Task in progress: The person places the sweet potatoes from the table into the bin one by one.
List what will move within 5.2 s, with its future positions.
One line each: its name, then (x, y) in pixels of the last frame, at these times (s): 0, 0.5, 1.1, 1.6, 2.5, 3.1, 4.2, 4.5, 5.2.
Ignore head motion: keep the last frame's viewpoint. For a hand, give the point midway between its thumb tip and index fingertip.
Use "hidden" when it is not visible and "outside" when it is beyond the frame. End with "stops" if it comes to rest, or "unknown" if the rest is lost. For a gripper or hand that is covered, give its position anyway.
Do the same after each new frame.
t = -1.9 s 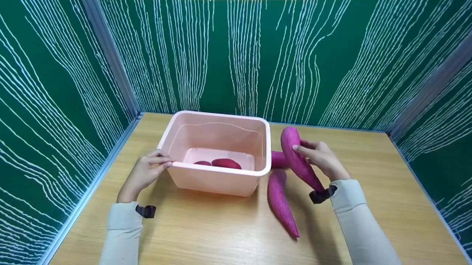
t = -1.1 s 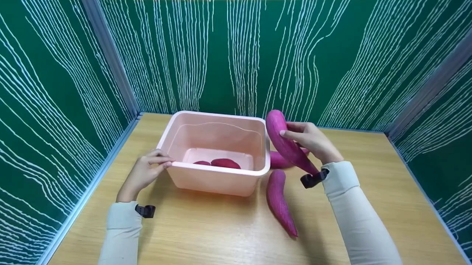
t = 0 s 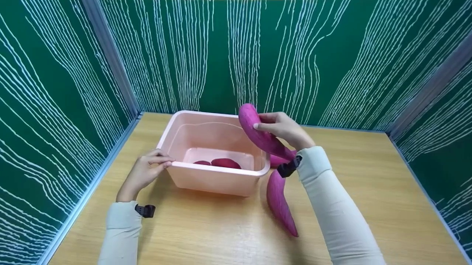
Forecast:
purple sweet potato: (261, 136) (253, 134) (246, 131) (240, 131) (234, 132) (232, 133) (221, 161) stops
right hand: (261, 121) (254, 119) (245, 118) (241, 118) (234, 121) (232, 121) (253, 124) (267, 125) (291, 138)

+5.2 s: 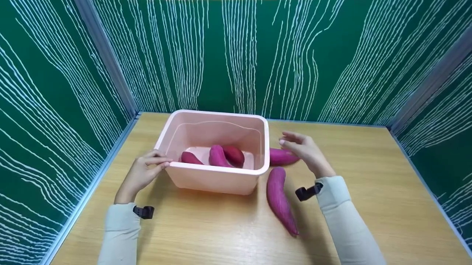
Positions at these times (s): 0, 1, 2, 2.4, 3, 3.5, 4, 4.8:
right hand: (290, 135) (296, 168) (290, 184) (290, 184) (289, 188) (288, 192) (288, 193) (292, 191)

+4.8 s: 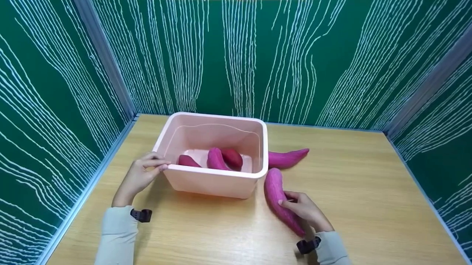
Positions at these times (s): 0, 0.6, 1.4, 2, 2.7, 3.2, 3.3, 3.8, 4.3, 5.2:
light purple sweet potato: (279, 202) (284, 195) (289, 182) (290, 172) (288, 153) (280, 145) (277, 143) (262, 138) (247, 135) (232, 130)
right hand: (289, 195) (293, 187) (298, 176) (301, 167) (299, 148) (288, 140) (285, 137) (270, 132) (257, 130) (242, 126)

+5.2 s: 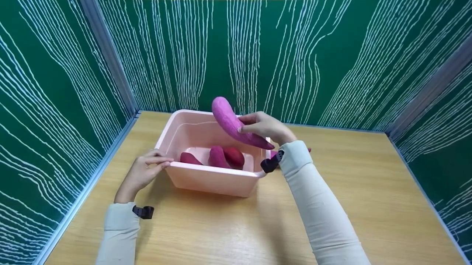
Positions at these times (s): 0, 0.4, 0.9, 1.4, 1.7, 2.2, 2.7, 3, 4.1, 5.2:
light purple sweet potato: (235, 129) (232, 130) (231, 131) (229, 132) (229, 133) (228, 152) stops
right hand: (245, 124) (241, 125) (239, 128) (237, 129) (237, 130) (239, 130) (240, 130) (242, 128) (274, 123) (290, 145)

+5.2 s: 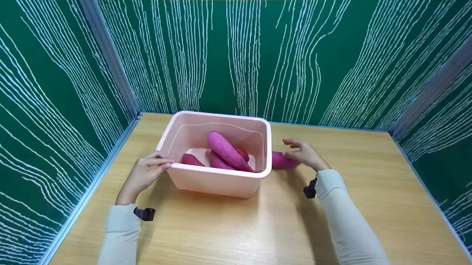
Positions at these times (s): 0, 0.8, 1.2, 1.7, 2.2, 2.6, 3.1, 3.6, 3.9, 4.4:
magenta sweet potato: (285, 160) (285, 160) (285, 160) (285, 160) (286, 160) (289, 161) (292, 158) (296, 158) (296, 158) (299, 161)
right hand: (292, 146) (293, 155) (294, 157) (294, 157) (294, 159) (296, 159) (299, 158) (303, 156) stops

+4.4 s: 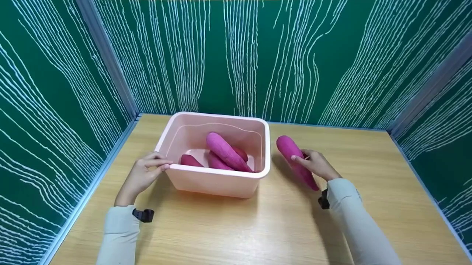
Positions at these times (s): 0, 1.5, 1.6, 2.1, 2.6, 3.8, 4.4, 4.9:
magenta sweet potato: (297, 160) (295, 155) (295, 154) (293, 150) (292, 143) (277, 131) (261, 126) (251, 124)
right hand: (303, 153) (305, 145) (305, 144) (303, 140) (300, 134) (284, 120) (268, 115) (258, 113)

